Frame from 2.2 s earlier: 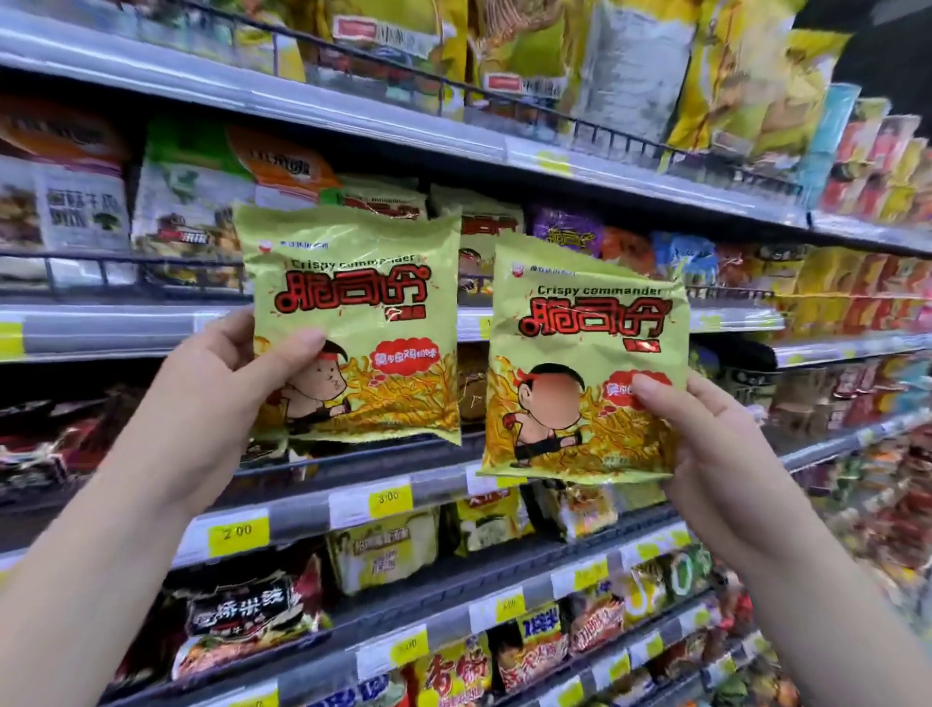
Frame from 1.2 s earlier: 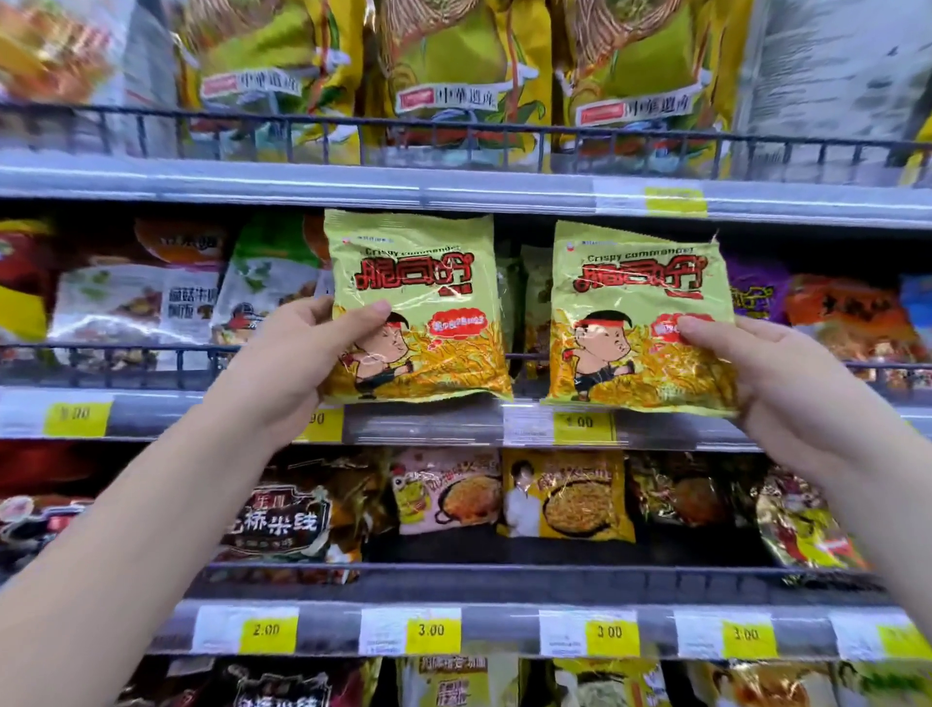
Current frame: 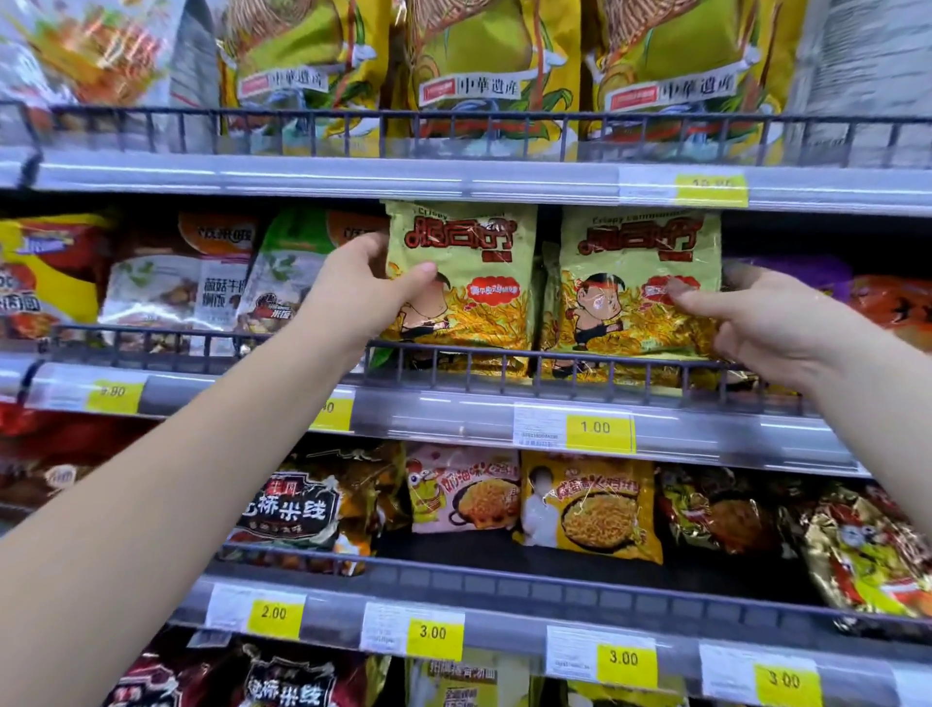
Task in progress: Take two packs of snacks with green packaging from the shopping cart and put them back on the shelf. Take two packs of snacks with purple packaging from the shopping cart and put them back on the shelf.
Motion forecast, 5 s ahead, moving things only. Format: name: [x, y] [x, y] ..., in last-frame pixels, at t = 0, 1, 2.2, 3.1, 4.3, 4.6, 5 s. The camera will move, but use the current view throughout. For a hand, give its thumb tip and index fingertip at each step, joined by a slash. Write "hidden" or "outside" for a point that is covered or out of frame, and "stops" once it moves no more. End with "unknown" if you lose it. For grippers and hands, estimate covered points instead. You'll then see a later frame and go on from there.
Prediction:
green snack packet: [459, 287] [483, 304] [489, 303] hidden hidden hidden hidden
green snack packet: [636, 296] [620, 311] [620, 312] hidden hidden hidden hidden
left hand: [431, 269]/[413, 250] [476, 346]/[409, 270] [498, 338]/[452, 313] unknown
right hand: [673, 299]/[673, 277] [628, 342]/[656, 325] [627, 343]/[669, 337] outside outside outside outside

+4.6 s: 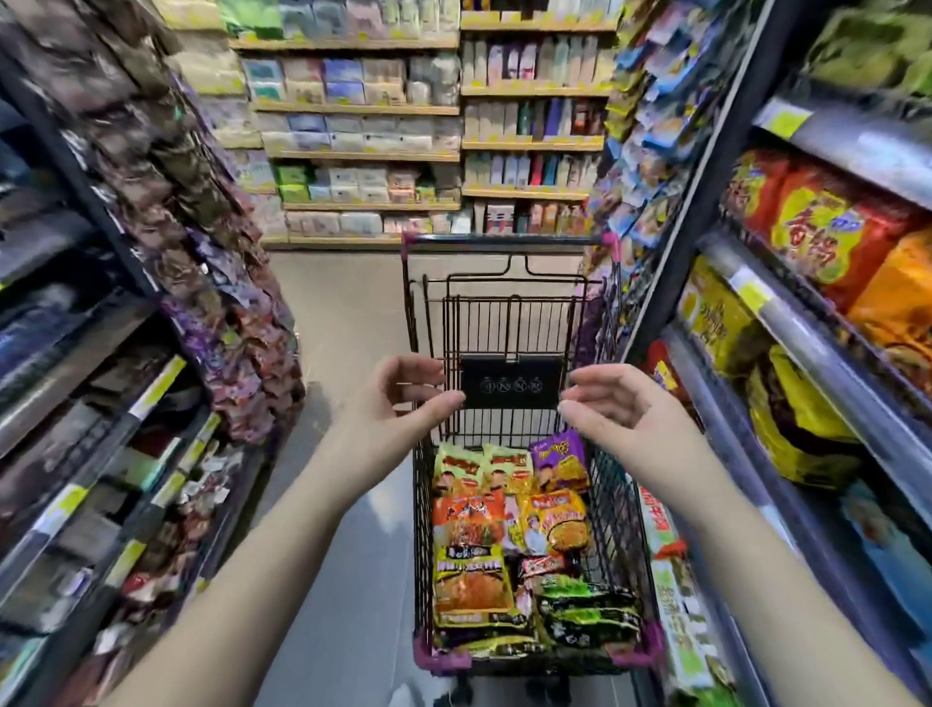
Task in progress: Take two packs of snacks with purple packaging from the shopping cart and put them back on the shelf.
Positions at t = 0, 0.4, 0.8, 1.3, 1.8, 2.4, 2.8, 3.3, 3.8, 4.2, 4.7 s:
green snack packet: [460, 469] [460, 469] [460, 469] [460, 469] [461, 468] [461, 468] [463, 465] [466, 445] [477, 352] [485, 250] [576, 150]
green snack packet: [508, 469] [508, 469] [508, 469] [508, 469] [507, 468] [506, 470] [504, 469] [508, 456] [551, 371] [597, 276] [769, 211]
left hand: [459, 395]/[440, 367] [444, 359]/[432, 347] [473, 378]/[458, 375] [478, 443]/[446, 448] [460, 462]/[440, 461] [456, 471]/[442, 464] [461, 463]/[447, 460] [467, 441]/[457, 439] [472, 350]/[469, 349] [472, 253]/[479, 255] [532, 150]/[552, 149]
right hand: [563, 410]/[571, 381] [516, 369]/[527, 355] [518, 388]/[527, 381] [513, 443]/[529, 443] [510, 462]/[533, 461] [514, 467]/[527, 470] [514, 462]/[529, 464] [513, 447]/[523, 450] [560, 372]/[559, 374] [612, 286]/[606, 283] [797, 241]/[795, 227]

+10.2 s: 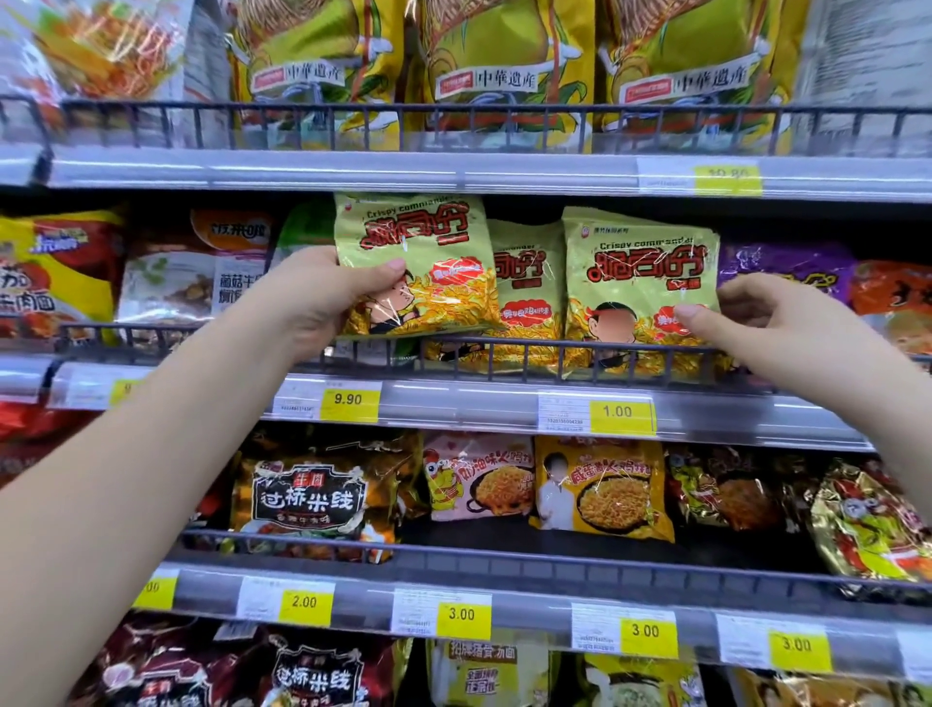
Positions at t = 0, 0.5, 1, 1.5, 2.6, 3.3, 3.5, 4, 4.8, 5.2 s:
green snack packet: [417, 265] [468, 280] [495, 287] [492, 286] hidden hidden hidden hidden hidden hidden
left hand: [405, 273]/[403, 273] [454, 279]/[435, 268] [489, 298]/[431, 279] [453, 288]/[407, 266] unknown
right hand: [674, 305]/[699, 303] [681, 304]/[700, 306] [671, 306]/[694, 308] [703, 301]/[728, 290] outside unknown

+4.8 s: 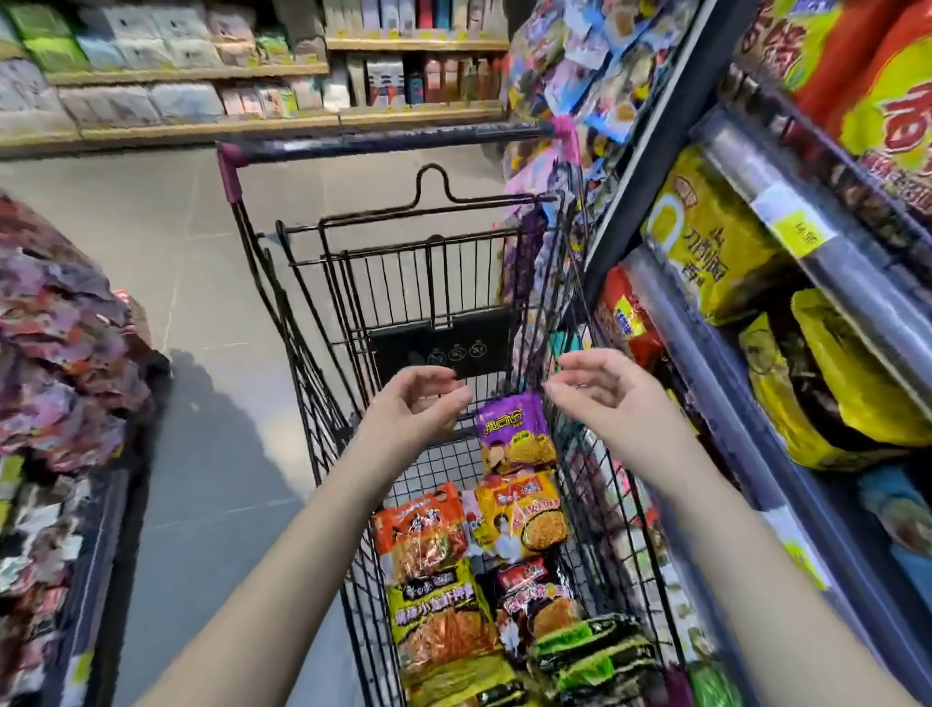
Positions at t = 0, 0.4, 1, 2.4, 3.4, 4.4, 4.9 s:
purple snack packet: [514, 433] [514, 433] [514, 430] [479, 440] [417, 352] [537, 9] hidden
purple snack packet: hidden hidden hidden [521, 425] [528, 351] outside hidden
left hand: [470, 394]/[456, 376] [478, 410]/[464, 407] [503, 436]/[480, 437] [471, 447]/[468, 445] [415, 376]/[408, 357] [534, 33]/[469, 18] unknown
right hand: [550, 389]/[558, 364] [520, 406]/[531, 394] [535, 427]/[543, 417] [533, 437]/[542, 424] [536, 354]/[544, 350] outside unknown

